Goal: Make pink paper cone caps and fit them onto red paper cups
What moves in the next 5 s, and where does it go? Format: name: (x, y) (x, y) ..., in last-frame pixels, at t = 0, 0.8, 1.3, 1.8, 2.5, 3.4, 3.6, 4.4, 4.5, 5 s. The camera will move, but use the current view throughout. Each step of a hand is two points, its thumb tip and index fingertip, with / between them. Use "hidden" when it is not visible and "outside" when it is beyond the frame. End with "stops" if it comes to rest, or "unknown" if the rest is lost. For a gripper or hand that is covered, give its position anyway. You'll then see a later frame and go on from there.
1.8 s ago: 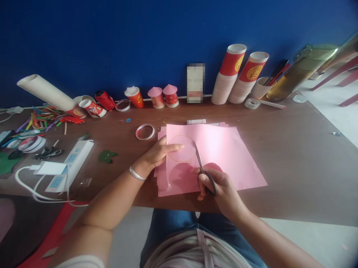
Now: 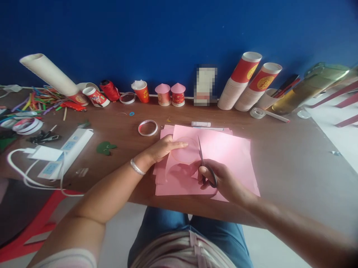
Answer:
black-handled scissors: (203, 165) (200, 157) (201, 158) stops
left hand: (191, 145)/(180, 149) (188, 143)/(186, 145) (189, 143)/(184, 147) (189, 143)/(176, 147) (187, 140)/(179, 144) (186, 137)/(180, 142) (185, 137)/(180, 141) (186, 138)/(183, 145) (185, 139)/(180, 145) (185, 141)/(177, 146)

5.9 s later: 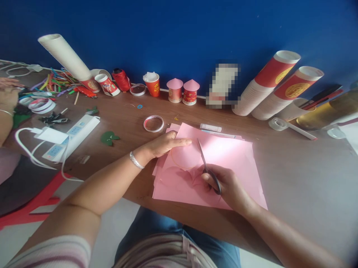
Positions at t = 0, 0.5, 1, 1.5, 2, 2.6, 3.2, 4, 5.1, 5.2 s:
black-handled scissors: (206, 169) (207, 169) (206, 169) (206, 170) (207, 171) (207, 171) (206, 171) (220, 161) (215, 165) (215, 165)
pink paper sheet with traced circle: (213, 161) (213, 161) (213, 160) (213, 161) (212, 162) (213, 162) (213, 162) (227, 153) (222, 156) (222, 156)
left hand: (192, 144)/(172, 147) (191, 143)/(180, 147) (192, 144)/(182, 146) (192, 145)/(186, 147) (192, 144)/(187, 147) (191, 141)/(191, 143) (190, 139)/(188, 143) (208, 167)/(190, 175) (193, 141)/(188, 154) (194, 141)/(186, 155)
right hand: (201, 173)/(199, 180) (201, 173)/(199, 180) (202, 173)/(200, 183) (201, 174)/(201, 183) (201, 174)/(200, 183) (202, 174)/(202, 184) (202, 174)/(202, 184) (216, 162)/(207, 166) (210, 169)/(206, 171) (209, 169)/(205, 170)

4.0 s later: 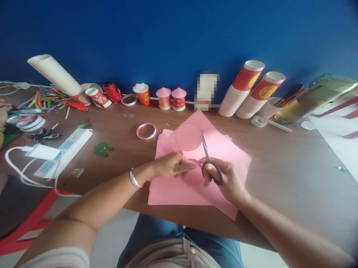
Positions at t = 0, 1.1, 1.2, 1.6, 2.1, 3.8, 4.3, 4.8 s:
black-handled scissors: (208, 160) (205, 165) stops
pink paper sheet with traced circle: (214, 153) (210, 155) stops
left hand: (198, 167)/(183, 177) (184, 144)/(180, 157) (184, 144)/(179, 158) (184, 146)/(176, 159) (184, 146)/(178, 159) (184, 142)/(174, 158) (186, 147)/(165, 155) (185, 146)/(166, 156)
right hand: (204, 161)/(198, 167) (200, 168)/(197, 171) (199, 168)/(197, 170) (199, 167)/(196, 169) (200, 167)/(198, 172) (198, 168)/(197, 174) stops

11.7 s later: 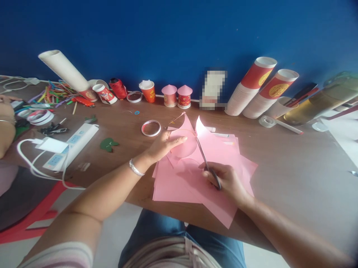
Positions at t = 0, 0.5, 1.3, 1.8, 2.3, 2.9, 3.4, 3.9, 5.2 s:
left hand: (189, 139)/(173, 145) (189, 142)/(191, 141) (193, 149)/(195, 145) (194, 151)/(197, 144) (193, 150)/(196, 143) (190, 150)/(193, 151) (190, 147)/(195, 139) unknown

